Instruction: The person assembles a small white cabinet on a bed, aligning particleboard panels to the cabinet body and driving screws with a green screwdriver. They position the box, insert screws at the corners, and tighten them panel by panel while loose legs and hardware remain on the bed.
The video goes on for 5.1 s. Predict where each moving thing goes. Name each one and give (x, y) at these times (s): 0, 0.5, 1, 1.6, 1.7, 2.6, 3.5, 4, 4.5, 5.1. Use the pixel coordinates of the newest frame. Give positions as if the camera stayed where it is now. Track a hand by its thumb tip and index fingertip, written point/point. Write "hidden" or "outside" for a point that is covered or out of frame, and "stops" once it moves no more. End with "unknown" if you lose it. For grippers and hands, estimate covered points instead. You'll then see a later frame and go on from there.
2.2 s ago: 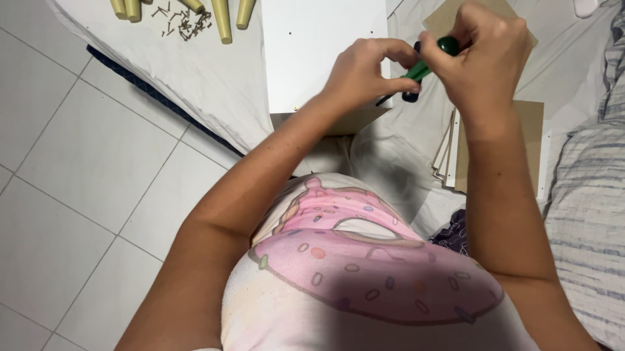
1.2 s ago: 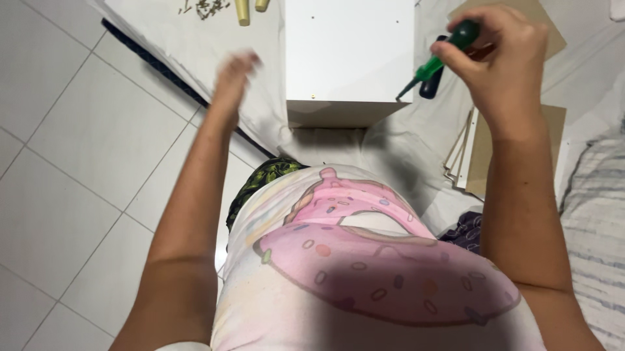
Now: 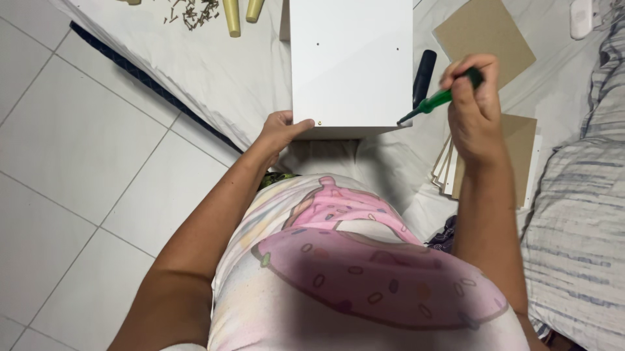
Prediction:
green screwdriver: (439, 98) (458, 131) (373, 121) (371, 119) (368, 120) (366, 132) (362, 125) (359, 125) (367, 114) (363, 125)
white cabinet body: (353, 54) (359, 57) (355, 57) (358, 56) (358, 56) (356, 67) (365, 62) stops
left hand: (312, 123)/(310, 123) (320, 132)/(319, 132) (320, 127)/(322, 132) (315, 138)/(314, 131) (314, 137)/(315, 132) (319, 145)/(312, 123) (357, 131)/(379, 105) (357, 130)/(375, 119) (374, 131)/(379, 108) (360, 135)/(375, 127)
right hand: (465, 83)/(466, 76) (532, 117)/(519, 135) (440, 92)/(420, 112) (435, 91)/(417, 110) (428, 95)/(413, 111) (371, 117)/(404, 122) (363, 114)/(396, 115) (375, 130)/(378, 96) (370, 91)/(399, 101) (379, 131)/(376, 105)

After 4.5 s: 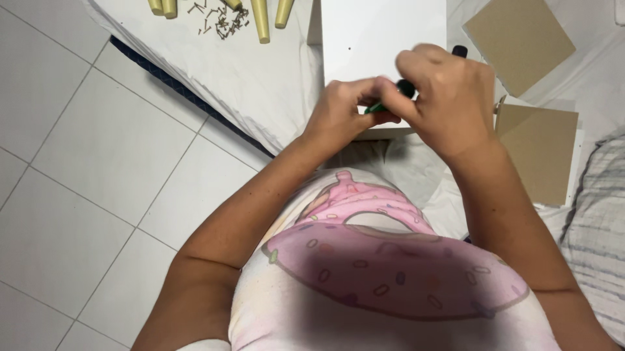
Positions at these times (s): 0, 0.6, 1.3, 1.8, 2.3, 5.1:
green screwdriver: (383, 103) (375, 114) (367, 109) (462, 120) (449, 168) (566, 133)
white cabinet body: (383, 49) (383, 49) (383, 49) (383, 49) (396, 51) (431, 20)
white and brown shelf panel: (520, 41) (520, 41) (520, 41) (520, 41) (520, 41) outside
left hand: (391, 120)/(396, 97) (376, 126)/(392, 117) (375, 119)/(390, 101) (333, 109)/(335, 83) (335, 99)/(326, 89) (297, 31)/(289, 31)
right hand: (384, 79)/(415, 88) (395, 120)/(391, 93) (365, 113)/(400, 94) (504, 114)/(507, 115) (445, 157)/(452, 149) outside

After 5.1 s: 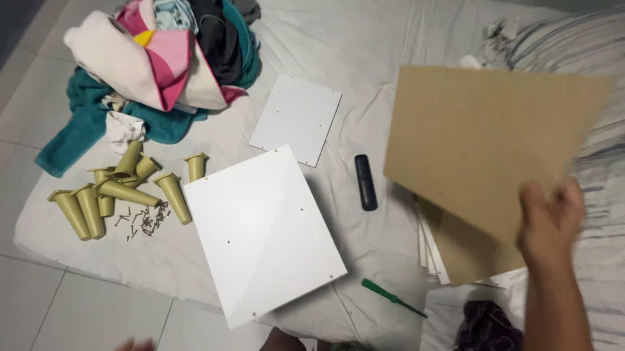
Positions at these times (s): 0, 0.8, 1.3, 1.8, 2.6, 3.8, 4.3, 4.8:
white cabinet body: (266, 234) (266, 234) (266, 234) (266, 234) (266, 234) (236, 270) (219, 274) (216, 277)
white and brown shelf panel: (493, 151) outside (424, 303) (495, 288) (424, 280) (363, 262) (352, 257) (340, 253)
left hand: (115, 334)/(120, 323) (331, 313)/(327, 277) (368, 309)/(364, 285) (393, 313)/(386, 289) (358, 271)/(339, 265) (174, 291)/(186, 292) (154, 297)/(172, 293) (152, 296)/(170, 295)
right hand: (527, 195)/(539, 195) outside (456, 315)/(455, 293) (488, 343)/(488, 336) (447, 325)/(446, 302) (411, 250)/(411, 235) (390, 244)/(393, 237) (369, 240)/(370, 232)

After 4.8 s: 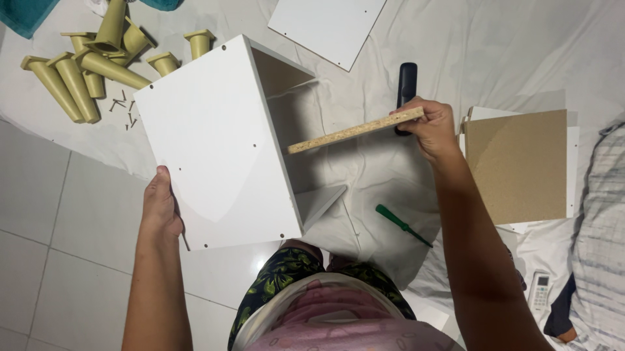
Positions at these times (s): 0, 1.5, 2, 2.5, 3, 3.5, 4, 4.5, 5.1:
white cabinet body: (223, 151) (245, 164) (245, 164) (245, 164) (259, 145) (241, 153) (232, 163) (227, 176) (234, 165)
white and brown shelf panel: (353, 133) (489, 221) (501, 230) (486, 223) (434, 189) (423, 173) (336, 153) (288, 166) (309, 158)
left hand: (160, 164)/(181, 165) (418, 244)/(463, 248) (374, 204)/(412, 199) (409, 216)/(430, 197) (202, 178)/(196, 180) (181, 190)/(190, 186) (177, 197)/(186, 199) (177, 203)/(183, 201) (183, 199)/(198, 196)
right hand: (396, 122)/(399, 111) (602, 202)/(570, 195) (576, 281)/outside (522, 240)/(536, 226) (498, 206)/(513, 197) (485, 180)/(500, 172) (366, 149)/(369, 137) (296, 170)/(290, 159) (315, 164)/(312, 153)

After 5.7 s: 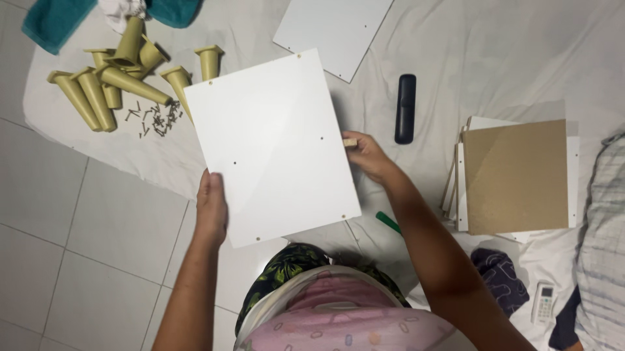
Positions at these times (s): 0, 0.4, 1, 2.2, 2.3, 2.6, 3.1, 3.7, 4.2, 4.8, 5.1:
white cabinet body: (273, 148) (292, 158) (304, 165) (305, 139) (305, 135) (341, 117) (365, 121) (324, 125) (287, 135) (286, 138) (293, 144)
white and brown shelf panel: (350, 142) (362, 143) (371, 134) hidden hidden hidden (301, 161) hidden hidden (356, 128) (353, 134)
left hand: (212, 172)/(218, 163) (258, 166)/(264, 157) (262, 186)/(263, 182) (225, 172)/(244, 166) (226, 170)/(245, 162) (230, 178)/(239, 157) (288, 167)/(288, 161) (272, 177)/(271, 164) (230, 171)/(226, 160) (236, 166)/(238, 160) (241, 170)/(250, 173)
right hand: (339, 152)/(333, 138) (339, 150)/(337, 140) (340, 140)/(336, 138) (350, 131)/(352, 129) (352, 131)/(354, 129) (379, 127)/(380, 117) (396, 135)/(393, 121) (360, 122)/(363, 109) (414, 131)/(402, 125) (359, 139)/(352, 115) (357, 150)/(347, 134)

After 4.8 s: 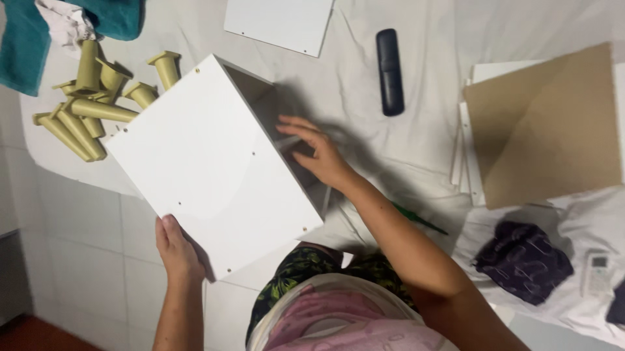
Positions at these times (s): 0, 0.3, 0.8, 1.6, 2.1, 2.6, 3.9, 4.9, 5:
white cabinet body: (219, 170) (229, 176) (233, 174) (240, 170) (237, 166) (232, 176) (225, 168) stops
white and brown shelf panel: (288, 144) (298, 142) (302, 136) (251, 171) (215, 194) (214, 197) (233, 181) stops
left hand: (167, 217)/(175, 204) (176, 217)/(193, 213) (180, 216)/(196, 211) (212, 214)/(206, 200) (222, 228)/(215, 197) (219, 231)/(207, 201) (149, 154)/(147, 157) (216, 290)/(214, 284) (212, 262)/(212, 260)
right hand: (295, 155)/(279, 131) (303, 161)/(289, 146) (309, 155)/(295, 140) (295, 142)/(302, 130) (335, 123)/(346, 97) (326, 131)/(327, 106) (504, 170)/(515, 162) (273, 256)/(271, 253) (277, 244)/(274, 241)

